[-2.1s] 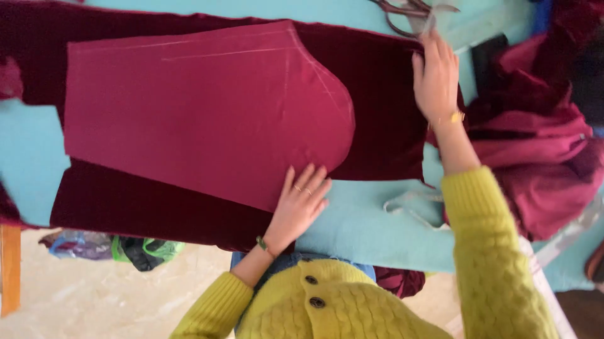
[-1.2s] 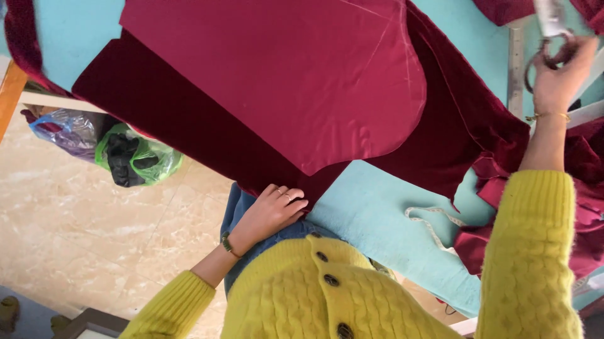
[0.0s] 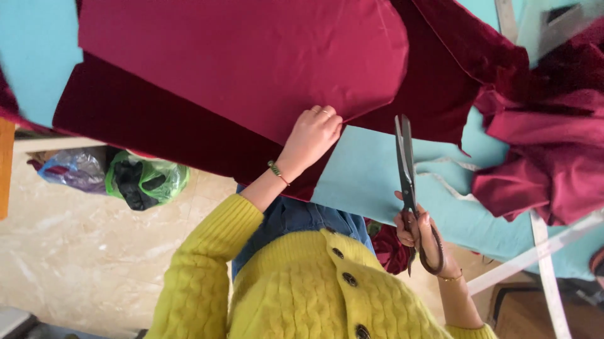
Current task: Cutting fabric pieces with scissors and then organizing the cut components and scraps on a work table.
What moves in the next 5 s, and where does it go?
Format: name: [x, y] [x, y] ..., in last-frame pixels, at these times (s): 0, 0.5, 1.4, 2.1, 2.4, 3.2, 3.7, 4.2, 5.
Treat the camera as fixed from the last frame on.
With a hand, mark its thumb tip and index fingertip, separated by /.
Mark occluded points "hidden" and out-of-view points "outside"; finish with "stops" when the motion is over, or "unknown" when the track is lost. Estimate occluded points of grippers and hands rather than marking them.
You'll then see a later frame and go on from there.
large tailor's scissors: [410, 193] [394, 214] [352, 192] [329, 177] [329, 171] [258, 142] [219, 126] [183, 113] [140, 89]
long dark velvet offcut: [170, 122] [170, 122] [184, 136] [179, 130] [179, 130] [177, 135] [173, 132] [170, 135] [162, 129]
left hand: [338, 125]/[336, 127] [337, 152]/[342, 138] [309, 199]/[304, 180] [296, 193]/[293, 182] [285, 188]/[282, 179] [269, 186]/[270, 179] [261, 188]/[263, 180] [230, 184]/[232, 179] [166, 159]/[171, 152]
right hand: [425, 211]/[391, 198] [407, 234]/[382, 216] [375, 209]/[355, 186] [342, 185]/[332, 183] [338, 179]/[333, 178] [268, 147]/[283, 162] [228, 131]/[254, 149] [192, 118]/[220, 136] [143, 95]/[178, 111]

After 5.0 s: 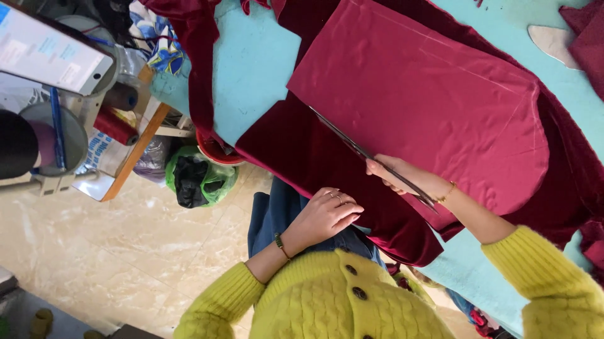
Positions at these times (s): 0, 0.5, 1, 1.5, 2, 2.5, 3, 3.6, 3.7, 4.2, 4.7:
large tailor's scissors: [366, 155] [349, 137] [349, 164] [452, 270] [431, 301] [403, 292] [410, 283] [400, 268] [407, 265] [413, 259] [418, 254]
long dark velvet offcut: [326, 174] [325, 171] [319, 167] [257, 145] outside hidden hidden hidden hidden hidden hidden
left hand: [359, 215]/[362, 210] [346, 207]/[349, 201] [337, 192]/[330, 175] [178, 113]/[193, 129] [330, 4]/outside [456, 230]/[489, 225] [416, 261]/[448, 246] [437, 215]/[443, 219] [443, 217]/[449, 221] [446, 220]/[453, 225] [448, 219]/[454, 224]
right hand: [364, 160]/[374, 175] [348, 140]/[357, 158] [353, 175]/[353, 176] [455, 293]/[434, 268] [445, 323]/[414, 290] [415, 314]/[392, 274] [416, 304]/[402, 272] [405, 290]/[380, 260] [410, 282]/[387, 254] [413, 270]/[396, 250] [422, 261]/[403, 242]

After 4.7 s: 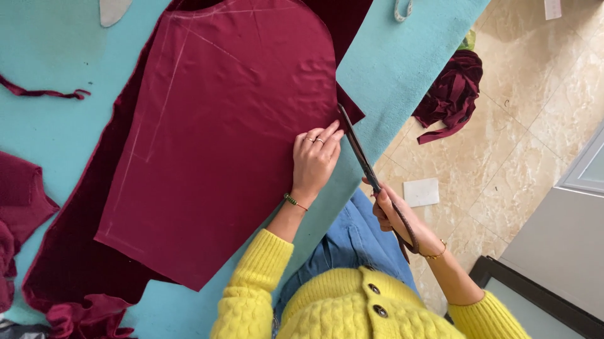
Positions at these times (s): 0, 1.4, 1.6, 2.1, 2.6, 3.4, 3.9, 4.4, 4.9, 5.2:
large tailor's scissors: [374, 181] [341, 149] [340, 148] [337, 135] [340, 123] [345, 108] [355, 98] [363, 82] [368, 66] [366, 54]
left hand: [338, 137]/[343, 131] [328, 131]/[333, 126] [328, 131]/[331, 125] [327, 129]/[329, 124] [328, 130]/[330, 124] [328, 131]/[332, 127] [328, 133]/[334, 130] [330, 133]/[335, 129] [332, 128]/[338, 125] [331, 127]/[337, 123]
right hand: [379, 188]/[360, 187] [341, 155]/[324, 165] [339, 154]/[323, 168] [336, 137]/[322, 154] [339, 126]/[325, 143] [345, 108]/[336, 131] [354, 97]/[353, 122] [365, 82]/[362, 108] [371, 66]/[369, 93] [369, 55]/[370, 82]

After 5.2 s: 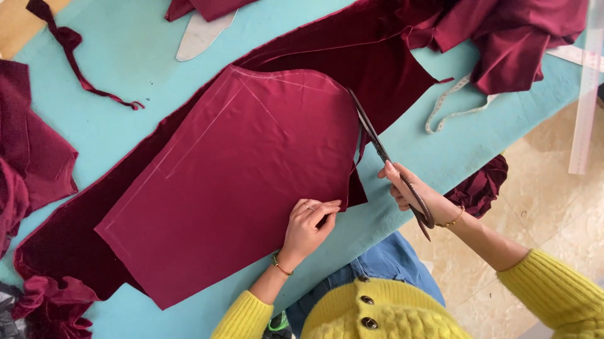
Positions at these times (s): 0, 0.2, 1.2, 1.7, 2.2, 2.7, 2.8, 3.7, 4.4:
large tailor's scissors: [385, 158] [388, 154] [398, 132] [392, 120] [390, 111] [387, 99] [386, 97] [372, 68] [358, 57]
left hand: [333, 211]/[339, 210] [333, 209]/[339, 208] [338, 144]/[329, 118] [340, 97]/[317, 68] [339, 94]/[314, 66] [326, 89]/[298, 60] [325, 88]/[298, 60] [313, 88]/[281, 62] [295, 89]/[259, 65]
right hand: [386, 162]/[382, 181] [390, 159]/[387, 178] [404, 134]/[396, 157] [399, 123]/[388, 138] [398, 108]/[396, 136] [397, 98]/[378, 112] [395, 96]/[377, 110] [383, 72]/[363, 82] [368, 62]/[351, 72]

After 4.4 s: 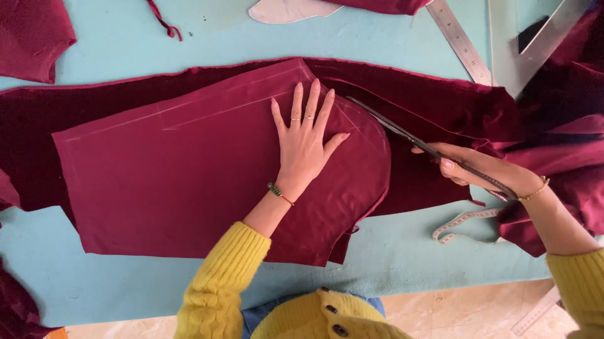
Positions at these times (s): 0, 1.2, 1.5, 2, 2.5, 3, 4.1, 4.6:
large tailor's scissors: [428, 150] [387, 135] [375, 135] [354, 133] [341, 126] [347, 127] outside [441, 242]
left hand: [348, 132]/[331, 90] [319, 102]/[302, 64] [316, 98]/[299, 60] [316, 97]/[295, 60] [316, 97]/[295, 59] [317, 98]/[297, 60] [352, 256]/[356, 222] [332, 272]/[343, 264]
right hand: [435, 164]/[410, 154] [397, 146]/[382, 155] [382, 145]/[381, 165] [359, 144]/[356, 163] [347, 139]/[347, 160] [352, 136]/[354, 159] outside [415, 238]/[443, 239]

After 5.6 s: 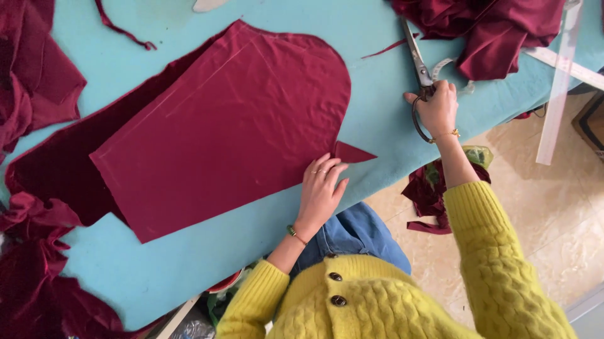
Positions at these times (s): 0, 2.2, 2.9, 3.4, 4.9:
large tailor's scissors: [424, 80] [389, 62] stops
white tailor's chalk: hidden hidden [418, 54] [351, 56] [339, 65]
left hand: [347, 177]/[346, 165] [331, 74]/[329, 74] [356, 74]/[342, 57] [357, 83]/[343, 68] [339, 73]/[338, 76]
right hand: [403, 97]/[433, 89] [578, 10]/[573, 4] [414, 52]/[411, 45] [350, 58]/[348, 56] [342, 61]/[342, 64]

